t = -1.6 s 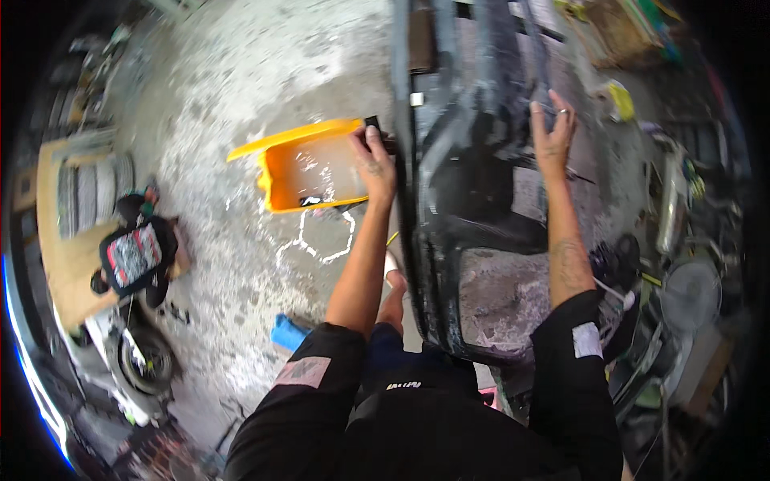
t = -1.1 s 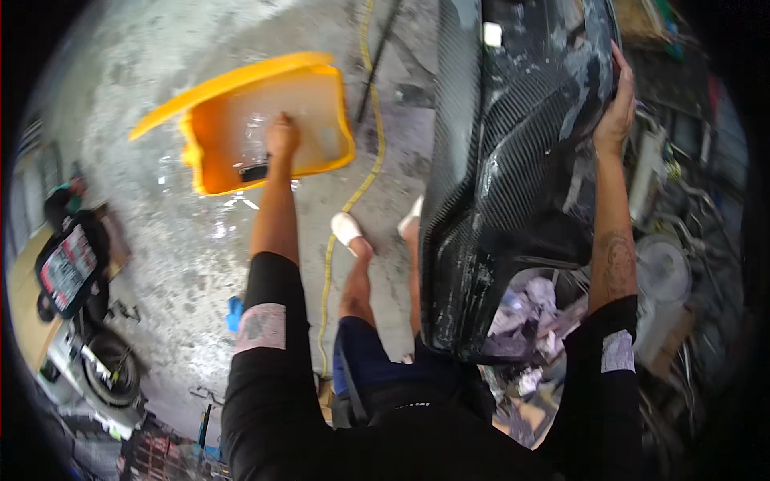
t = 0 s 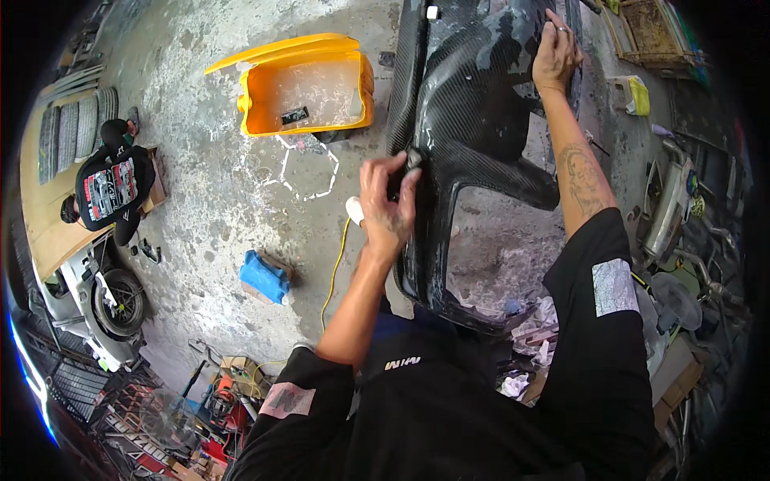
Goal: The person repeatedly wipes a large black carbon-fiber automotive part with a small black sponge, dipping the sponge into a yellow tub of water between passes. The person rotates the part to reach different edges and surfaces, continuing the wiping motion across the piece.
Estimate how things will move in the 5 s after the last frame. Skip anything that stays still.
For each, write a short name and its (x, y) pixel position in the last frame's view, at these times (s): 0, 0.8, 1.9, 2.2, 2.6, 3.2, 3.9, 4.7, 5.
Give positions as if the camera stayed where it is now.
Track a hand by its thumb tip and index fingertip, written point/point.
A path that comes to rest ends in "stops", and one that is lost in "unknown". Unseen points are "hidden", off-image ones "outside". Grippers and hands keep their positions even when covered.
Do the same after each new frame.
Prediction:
black carbon-fiber car bumper: (475, 96) (464, 121) (465, 123) (467, 120) (470, 126) (473, 122) (467, 123) stops
small black sponge: (405, 166) (437, 192) (440, 184) (444, 184) (441, 215) (436, 221) (444, 198) (445, 180) (445, 179)
left hand: (415, 170)/(404, 155) (446, 207)/(443, 195) (450, 201)/(446, 190) (450, 204)/(445, 193) (447, 224)/(445, 215) (443, 210)/(433, 204) (448, 211)/(446, 200) (451, 197)/(447, 187) (451, 190)/(445, 182)
right hand: (546, 29)/(549, 12) (546, 24)/(549, 13) (549, 20)/(553, 7) (546, 18)/(553, 7) (552, 18)/(555, 8) (550, 25)/(557, 14) (546, 15)/(554, 4) (539, 22)/(544, 5) (537, 16)/(541, 3)

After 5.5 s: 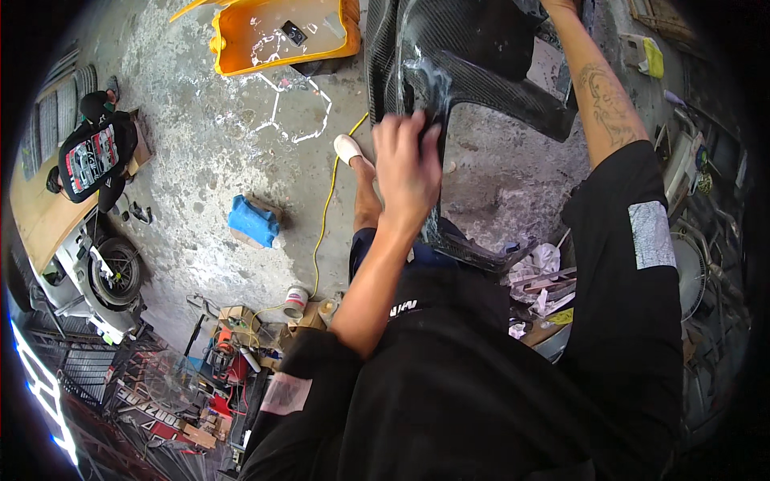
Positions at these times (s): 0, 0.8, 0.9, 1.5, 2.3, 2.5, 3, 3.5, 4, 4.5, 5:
small black sponge: (425, 124) (430, 130) (426, 81) (435, 84) (427, 129) (428, 131) (440, 94) (395, 110) (433, 89) (443, 80) (429, 85)
left hand: (432, 129)/(422, 118) (433, 134)/(429, 123) (430, 96)/(422, 81) (438, 98)/(433, 86) (436, 135)/(425, 125) (434, 140)/(430, 129) (445, 113)/(439, 99) (397, 115)/(385, 101) (433, 106)/(442, 90) (427, 89)/(440, 78) (425, 104)/(433, 92)
right hand: outside outside outside outside outside outside outside outside (567, 7)/(595, 1) (575, 18)/(596, 1) (569, 16)/outside

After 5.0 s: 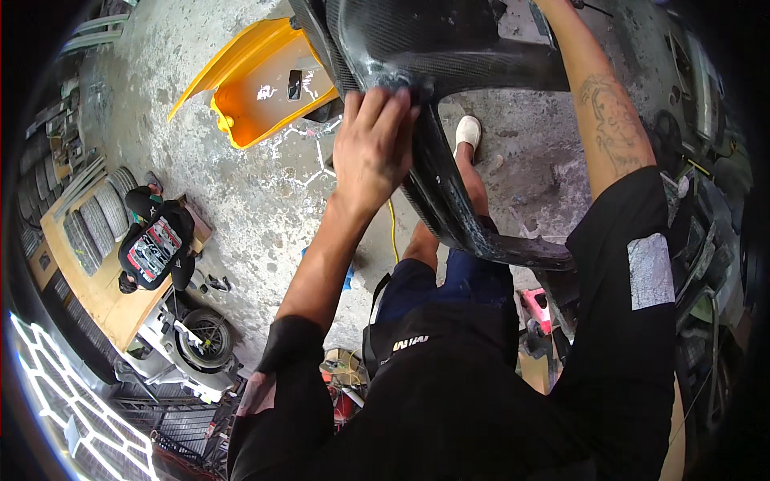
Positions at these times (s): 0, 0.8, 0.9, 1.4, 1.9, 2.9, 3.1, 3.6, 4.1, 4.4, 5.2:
black carbon-fiber car bumper: (421, 34) (436, 33) (427, 34) (425, 36) (426, 35) (424, 44) (447, 55) (418, 33) (425, 36) (420, 33) (443, 38)
small black sponge: (407, 94) (429, 80) (398, 88) (429, 79) (432, 85) (291, 82) (294, 84) (420, 91) (419, 92) (426, 85) (425, 96)
left hand: (413, 114)/(412, 99) (429, 96)/(430, 79) (402, 103)/(396, 91) (428, 98)/(429, 80) (423, 102)/(434, 85) (296, 79)/(293, 79) (302, 82)/(296, 84) (416, 110)/(421, 89) (416, 111)/(428, 92) (412, 114)/(434, 81) (433, 113)/(428, 96)

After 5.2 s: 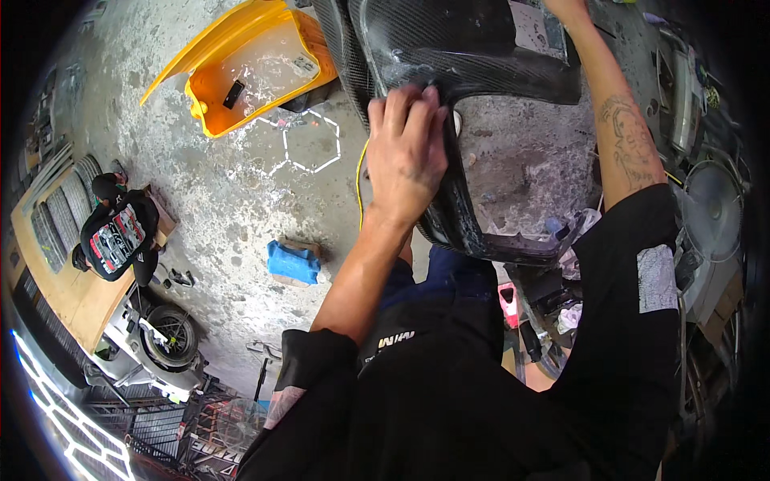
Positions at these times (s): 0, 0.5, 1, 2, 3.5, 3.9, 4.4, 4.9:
black carbon-fiber car bumper: (439, 36) (440, 34) (430, 41) (426, 43) (422, 38) (421, 40) (429, 44) (432, 42)
small black sponge: (433, 94) (384, 90) (430, 93) (425, 95) (430, 91) (420, 100) (427, 119) (424, 116)
left hand: (437, 112)/(437, 94) (401, 86)/(384, 74) (432, 106)/(432, 94) (429, 108)/(424, 94) (428, 105)/(430, 86) (423, 111)/(422, 96) (432, 119)/(430, 106) (428, 128)/(425, 115)

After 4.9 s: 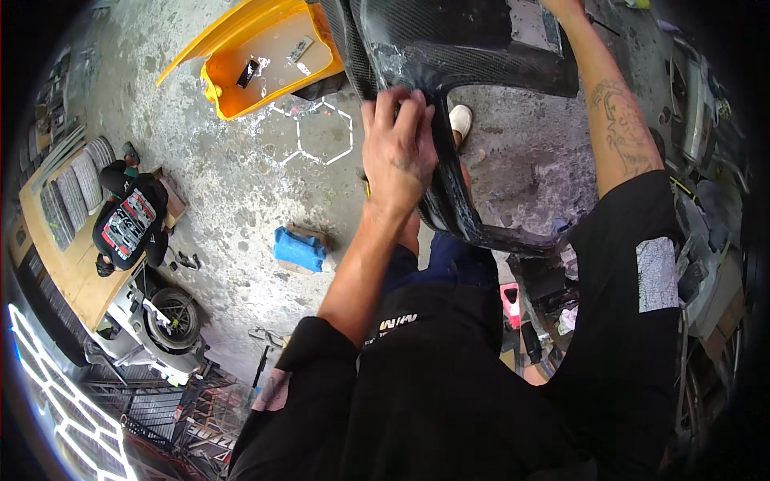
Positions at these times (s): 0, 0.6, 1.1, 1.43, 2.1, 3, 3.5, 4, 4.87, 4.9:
black carbon-fiber car bumper: (439, 32) (443, 26) (450, 26) (435, 21) (444, 22) (441, 26) (442, 30) (441, 28) (437, 13) (440, 12)
small black sponge: (422, 99) (418, 70) (427, 110) (420, 102) (420, 94) (466, 69) (433, 71) (512, 84) (334, 61) (330, 61)
left hand: (427, 111)/(424, 98) (420, 81)/(409, 68) (435, 116)/(425, 103) (433, 105)/(422, 97) (432, 99)/(422, 91) (456, 92)/(480, 71) (415, 89)/(445, 70) (491, 113)/(520, 100) (496, 112)/(521, 98) (518, 117)/(538, 106)

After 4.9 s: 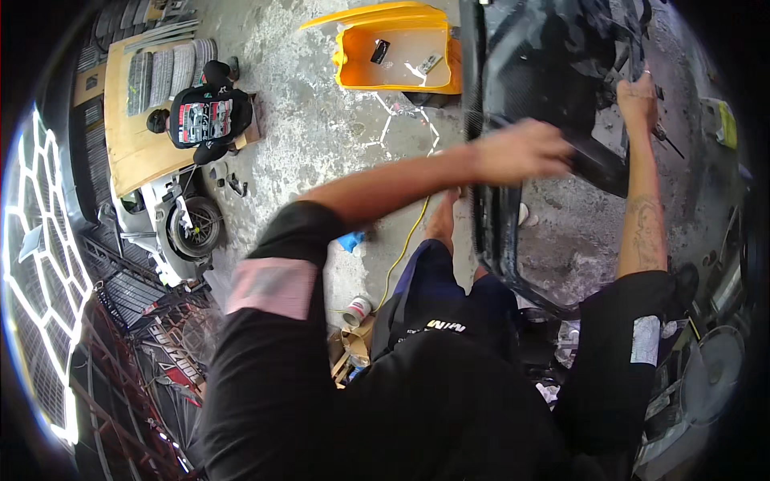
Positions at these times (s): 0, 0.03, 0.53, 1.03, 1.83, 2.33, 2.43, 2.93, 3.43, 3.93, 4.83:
black carbon-fiber car bumper: (544, 84) (546, 84) (582, 117) (604, 153) (547, 85) (544, 81) (546, 81) (535, 68) (513, 34) outside outside
small black sponge: (452, 86) (448, 85) (405, 68) (425, 54) (470, 90) (523, 146) (496, 135) (364, 105) (443, 59) (447, 2) hidden
left hand: (550, 176)/(572, 173) (565, 186)/(583, 184) (409, 71)/(406, 68) (429, 58)/(427, 54) (561, 186)/(591, 182) (506, 157)/(535, 149) (556, 182)/(585, 178) (372, 111)/(369, 105) (448, 57)/(454, 59) outside/(447, 1) outside
right hand: (627, 75)/(644, 61) (628, 75)/(645, 62) (654, 106)/(664, 85) (671, 124)/(680, 106) (629, 78)/(650, 62) (626, 77)/(649, 62) (627, 78)/(649, 63) (607, 69)/(634, 53) outside (512, 23)/(590, 26) (561, 76)/(582, 105)

